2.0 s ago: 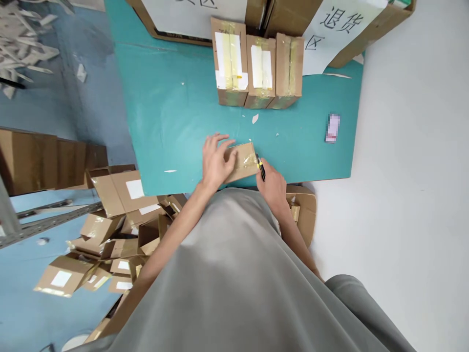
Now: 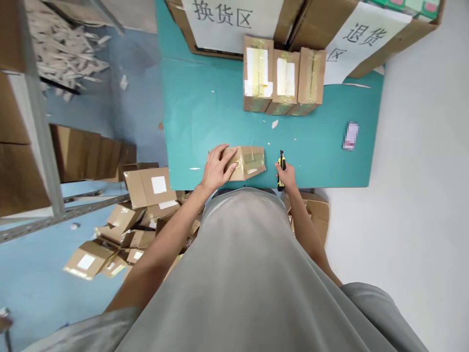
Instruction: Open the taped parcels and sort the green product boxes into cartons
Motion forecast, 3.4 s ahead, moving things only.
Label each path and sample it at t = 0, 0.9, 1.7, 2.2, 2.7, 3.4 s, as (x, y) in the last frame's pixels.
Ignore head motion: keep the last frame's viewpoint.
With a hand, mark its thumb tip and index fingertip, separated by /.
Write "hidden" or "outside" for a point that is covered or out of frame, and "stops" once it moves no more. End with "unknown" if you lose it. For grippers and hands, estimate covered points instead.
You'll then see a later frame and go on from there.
small brown taped cardboard parcel: (245, 162) (257, 163) (257, 163) (257, 162) (258, 163) (254, 165)
black and yellow utility knife: (281, 170) (286, 170) (253, 168) (248, 168) (272, 167) (304, 166)
left hand: (236, 164)/(236, 150) (238, 163)/(236, 161) (236, 166)/(237, 162) (236, 167)/(236, 162) (234, 168)/(236, 161) (227, 166)/(229, 161)
right hand: (275, 162)/(276, 167) (279, 164)/(281, 170) (248, 170)/(248, 163) (245, 168)/(245, 164) unknown

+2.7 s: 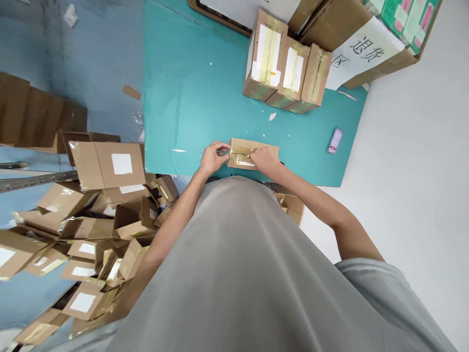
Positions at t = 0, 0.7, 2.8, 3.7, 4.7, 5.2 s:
small brown taped cardboard parcel: (254, 154) (249, 156) (263, 157) (264, 158) (264, 154) (263, 154)
black and yellow utility knife: (268, 160) (297, 163) (254, 165) (257, 185) (281, 164) (280, 165)
left hand: (228, 156)/(231, 150) (221, 154)/(223, 148) (254, 146)/(252, 142) (251, 143)/(252, 141) (276, 153)/(276, 152) (277, 152)/(275, 152)

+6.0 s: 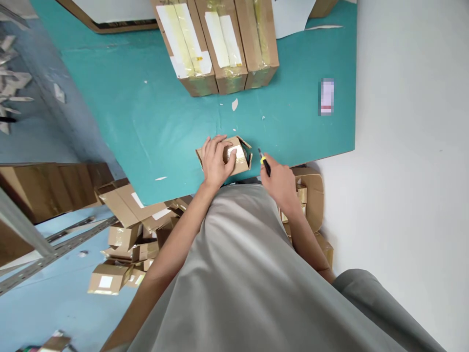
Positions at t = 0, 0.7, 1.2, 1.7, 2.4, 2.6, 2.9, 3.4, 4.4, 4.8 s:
small brown taped cardboard parcel: (226, 156) (204, 165) (206, 161) (211, 157) (209, 161) (208, 160) (210, 160) (213, 157) (217, 153) (219, 150)
black and yellow utility knife: (265, 165) (267, 153) stops
green and pink product box: hidden hidden (196, 163) (196, 163) (198, 163) (197, 163) (198, 166) (201, 159) (207, 148) (199, 136)
left hand: (235, 150)/(233, 145) (163, 172)/(167, 172) (187, 179)/(175, 162) (196, 174)/(170, 156) (183, 172)/(186, 164) (189, 167)/(182, 156) (205, 174)/(202, 160) (197, 167)/(193, 150) (200, 163)/(198, 151) (199, 154)/(188, 134)
right hand: (262, 164)/(263, 153) (225, 151)/(225, 154) (222, 161)/(221, 135) (221, 163)/(222, 140) (221, 164)/(213, 156) (212, 166)/(201, 158) (209, 172)/(204, 164) (217, 155)/(214, 149) (223, 141)/(221, 131) (222, 126)/(219, 115)

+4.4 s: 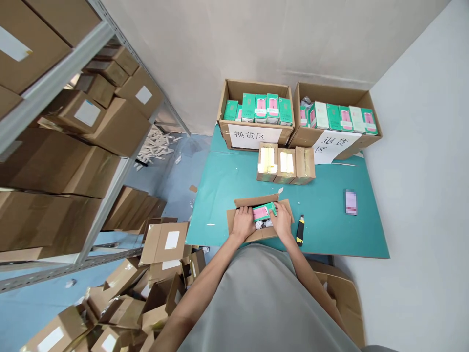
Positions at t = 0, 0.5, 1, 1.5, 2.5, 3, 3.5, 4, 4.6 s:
green and pink product box: (263, 211) (266, 202) (268, 157) (265, 146) (236, 149) (229, 154) (266, 162) (312, 163) (323, 164)
left hand: (250, 221)/(252, 212) (255, 214)/(255, 199) (250, 173)/(244, 166) unknown
right hand: (273, 210)/(272, 204) (279, 201)/(278, 194) (286, 141)/(281, 132) (268, 119)/(275, 109) (238, 116)/(257, 99) (238, 118)/(256, 106) (280, 134)/(286, 119) (330, 137)/(331, 127) (346, 146)/(342, 130)

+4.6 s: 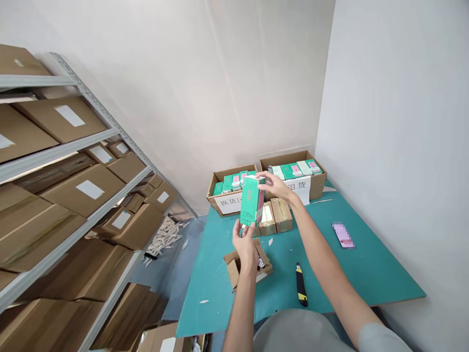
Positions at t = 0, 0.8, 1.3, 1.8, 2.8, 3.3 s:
green and pink product box: (251, 201) (254, 217) (272, 229) (250, 209) (267, 171) (267, 171)
left hand: (253, 222)/(240, 219) (241, 199)/(244, 199) (261, 246)/(258, 245) (251, 225)/(248, 224) (269, 180)/(270, 180) (269, 188)/(269, 184)
right hand: (258, 187)/(256, 180) (258, 244)/(251, 247) (280, 218)/(281, 214) (257, 219)/(260, 216) (272, 179)/(270, 180) (271, 186)/(268, 184)

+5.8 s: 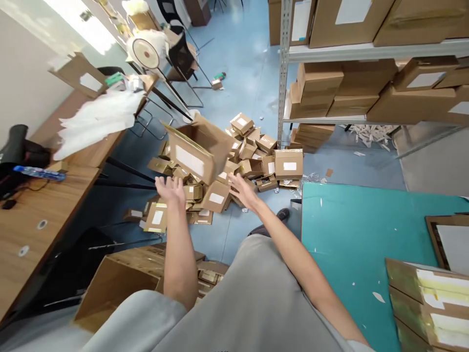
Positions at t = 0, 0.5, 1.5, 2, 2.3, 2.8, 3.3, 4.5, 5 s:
taped cardboard parcel with white label: (436, 323) (436, 323) (436, 323) (430, 307) (427, 308) (363, 282) (347, 268) (332, 264) (340, 271)
right hand: (239, 175)/(229, 176) (284, 206)/(278, 208) (428, 329)/(424, 323) (400, 306)/(404, 308) (388, 306)/(398, 308) (345, 293)/(356, 293) (351, 294)/(360, 291) (332, 293)/(331, 287) (347, 300)/(344, 294)

